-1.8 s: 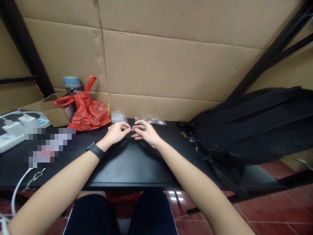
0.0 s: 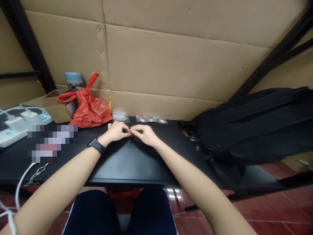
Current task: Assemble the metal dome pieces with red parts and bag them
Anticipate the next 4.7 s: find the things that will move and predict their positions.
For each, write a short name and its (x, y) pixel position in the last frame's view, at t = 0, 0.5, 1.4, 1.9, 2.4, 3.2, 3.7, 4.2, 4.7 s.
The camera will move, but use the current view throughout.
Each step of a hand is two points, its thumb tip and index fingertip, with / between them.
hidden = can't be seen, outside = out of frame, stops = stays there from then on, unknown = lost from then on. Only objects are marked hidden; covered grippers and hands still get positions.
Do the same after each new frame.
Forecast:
metal dome piece with red part: (131, 133) (131, 134) (134, 143) (135, 136) (140, 128) (145, 134) (143, 133) (138, 132) (135, 131)
small clear plastic bag: hidden hidden hidden hidden (127, 123) (132, 128) (132, 130) (133, 132) (134, 133)
left hand: (130, 134)/(130, 133) (130, 137)/(129, 135) (122, 128)/(121, 129) (121, 126)/(122, 124) (127, 132)/(129, 129) (132, 143)/(137, 137) (128, 146)/(136, 143) (130, 148)/(136, 145) (131, 143)/(134, 144)
right hand: (132, 131)/(129, 132) (132, 133)/(128, 133) (133, 151)/(126, 142) (133, 142)/(127, 134) (137, 133)/(134, 126) (142, 143)/(142, 137) (138, 140)/(140, 136) (139, 138)/(136, 132) (136, 134)/(137, 132)

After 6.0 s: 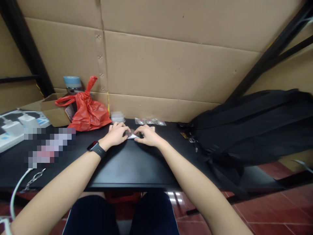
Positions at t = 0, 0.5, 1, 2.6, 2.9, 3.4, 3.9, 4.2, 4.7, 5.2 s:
small clear plastic bag: (132, 134) (132, 132) (133, 130) hidden (167, 123) hidden hidden hidden hidden hidden
metal dome piece: hidden hidden hidden (145, 134) (145, 134) (145, 134) (146, 132) (147, 132) (143, 129) (134, 127)
small red part: hidden hidden hidden hidden hidden hidden hidden (120, 141) (129, 130) (130, 127)
left hand: (129, 136)/(130, 134) (127, 134)/(127, 135) (128, 132)/(127, 134) (129, 135)/(130, 134) (129, 136)/(131, 135) (124, 132)/(126, 130) (117, 139)/(116, 139) (118, 143)/(119, 143) (130, 133)/(129, 132) (131, 127)/(131, 127)
right hand: (136, 140)/(135, 135) (136, 133)/(135, 129) (136, 133)/(137, 126) unknown

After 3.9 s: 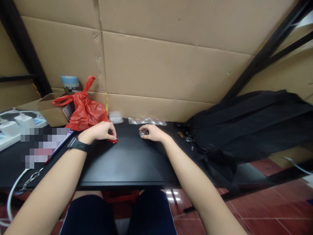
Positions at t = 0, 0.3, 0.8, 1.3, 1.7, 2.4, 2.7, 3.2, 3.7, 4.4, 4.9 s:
metal dome piece: (144, 132) (145, 132) (140, 129) (131, 126) (132, 127) (133, 127) (131, 131) (132, 140) stops
metal dome piece: hidden hidden hidden hidden hidden hidden hidden hidden (144, 132) (143, 132) (133, 127)
small red part: hidden (118, 141) (127, 130) (128, 127) (129, 126) (132, 127) (132, 132) (134, 138) stops
left hand: (115, 139)/(114, 139) (116, 142)/(117, 142) (128, 133)/(127, 131) (129, 127)/(129, 127) (129, 127)/(130, 127) (130, 124)/(130, 126) (127, 122)/(128, 123) (129, 136)/(130, 134) (118, 142)/(118, 143) (124, 130)/(125, 131) (129, 127)/(129, 129)
right hand: (142, 138)/(139, 131) (142, 137)/(140, 132) (139, 133)/(137, 126) (130, 132)/(131, 122) (129, 134)/(132, 123) (132, 126)/(132, 130) (134, 131)/(134, 133) (134, 132)/(133, 136) (141, 134)/(139, 130) (141, 134)/(139, 127) (132, 133)/(131, 123)

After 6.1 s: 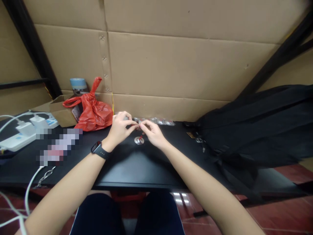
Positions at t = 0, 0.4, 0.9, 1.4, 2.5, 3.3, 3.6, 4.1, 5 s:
metal dome piece: (139, 140) (139, 140) (140, 142) (138, 137) (152, 123) (151, 125) (150, 135) (147, 138) hidden
metal dome piece: (139, 125) (138, 130) (135, 138) (133, 134) hidden hidden hidden hidden hidden
small red part: (138, 125) (136, 130) (134, 136) (132, 133) hidden hidden hidden hidden hidden
left hand: (138, 126)/(137, 127) (135, 128)/(136, 126) (135, 137)/(135, 138) (132, 133)/(132, 134) (127, 127)/(127, 126) (137, 139)/(136, 139) (137, 147)/(140, 142) (134, 151)/(138, 145) (131, 145)/(137, 139)
right hand: (141, 124)/(139, 129) (139, 132)/(139, 134) (139, 135)/(139, 134) (141, 136)/(141, 138) (145, 126)/(146, 118) (148, 131)/(147, 122) (147, 141)/(147, 137) (143, 144)/(143, 142) (139, 134)/(138, 134)

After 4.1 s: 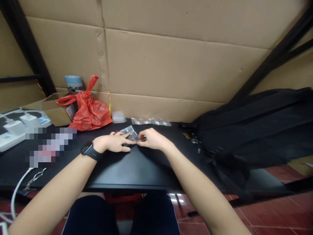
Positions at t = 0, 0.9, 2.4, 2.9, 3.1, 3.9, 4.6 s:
small clear plastic bag: (130, 134) (132, 133) (134, 131) (143, 116) (143, 120) hidden hidden
metal dome piece: (146, 134) (146, 134) (146, 134) (146, 134) (146, 134) (146, 134) (139, 128)
left hand: (130, 151)/(134, 145) (127, 145)/(133, 139) (129, 132)/(129, 134) (115, 126)/(116, 128) (114, 127)/(115, 129) (115, 142)/(112, 138) (121, 136)/(123, 137)
right hand: (139, 144)/(139, 142) (135, 134)/(134, 133) (136, 135)/(135, 128) (148, 118)/(149, 110) (147, 118)/(149, 114) (145, 137)/(144, 132) (138, 133)/(137, 125)

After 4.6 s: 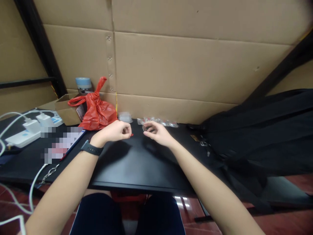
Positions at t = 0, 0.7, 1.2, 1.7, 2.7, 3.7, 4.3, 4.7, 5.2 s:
metal dome piece: (146, 129) (141, 129) (142, 129) (140, 141) stops
metal dome piece: hidden hidden hidden hidden (151, 129) (145, 129) (145, 128) (145, 128) (144, 125)
small red part: (132, 134) (138, 128) (141, 130) (142, 139) stops
left hand: (128, 136)/(130, 137) (139, 129)/(140, 130) (139, 128)/(140, 127) (134, 133)/(137, 131) (119, 133)/(120, 135) (142, 127)/(141, 128) (142, 128)/(141, 130) (142, 129)/(142, 130) (143, 128)/(142, 126)
right hand: (144, 134)/(143, 126) (139, 136)/(142, 126) (142, 129)/(143, 132) (144, 134)/(145, 136) (148, 133)/(147, 128) (147, 131)/(145, 122) stops

